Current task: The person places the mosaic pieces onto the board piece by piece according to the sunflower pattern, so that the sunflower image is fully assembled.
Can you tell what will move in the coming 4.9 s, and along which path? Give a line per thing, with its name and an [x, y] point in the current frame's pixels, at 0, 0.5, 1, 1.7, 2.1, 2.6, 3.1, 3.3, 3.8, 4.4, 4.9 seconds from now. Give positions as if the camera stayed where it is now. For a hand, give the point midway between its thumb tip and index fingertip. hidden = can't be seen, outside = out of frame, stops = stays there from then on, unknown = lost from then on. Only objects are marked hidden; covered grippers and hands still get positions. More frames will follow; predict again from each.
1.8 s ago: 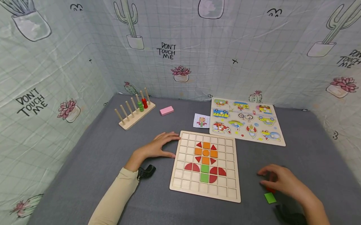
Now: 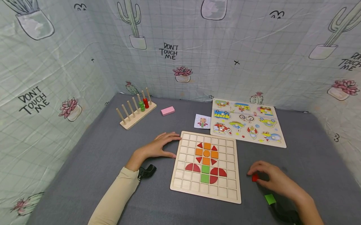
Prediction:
red quarter-circle mosaic piece: [256, 179] [254, 175] [247, 171] [227, 174] [216, 179] [202, 179] [198, 176] stops
right hand: [251, 179] [250, 178] [244, 173] [224, 177] [213, 181] [200, 182] [195, 181] [195, 180] [197, 180] [221, 181] [243, 184]

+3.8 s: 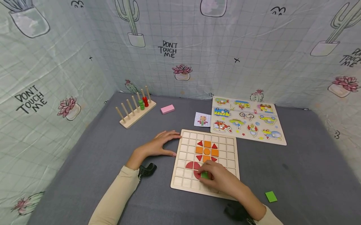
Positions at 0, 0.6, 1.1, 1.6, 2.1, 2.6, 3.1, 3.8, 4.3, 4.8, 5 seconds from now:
green square mosaic piece: [271, 197] [271, 197] [271, 197] [271, 197] [271, 195] [267, 188] [263, 182] [238, 181] [221, 189] [210, 190] [208, 187]
right hand: [198, 178] [222, 179] [243, 182] [262, 191] [267, 197] [263, 189] [259, 183] [233, 184] [215, 193] [205, 194] [204, 192]

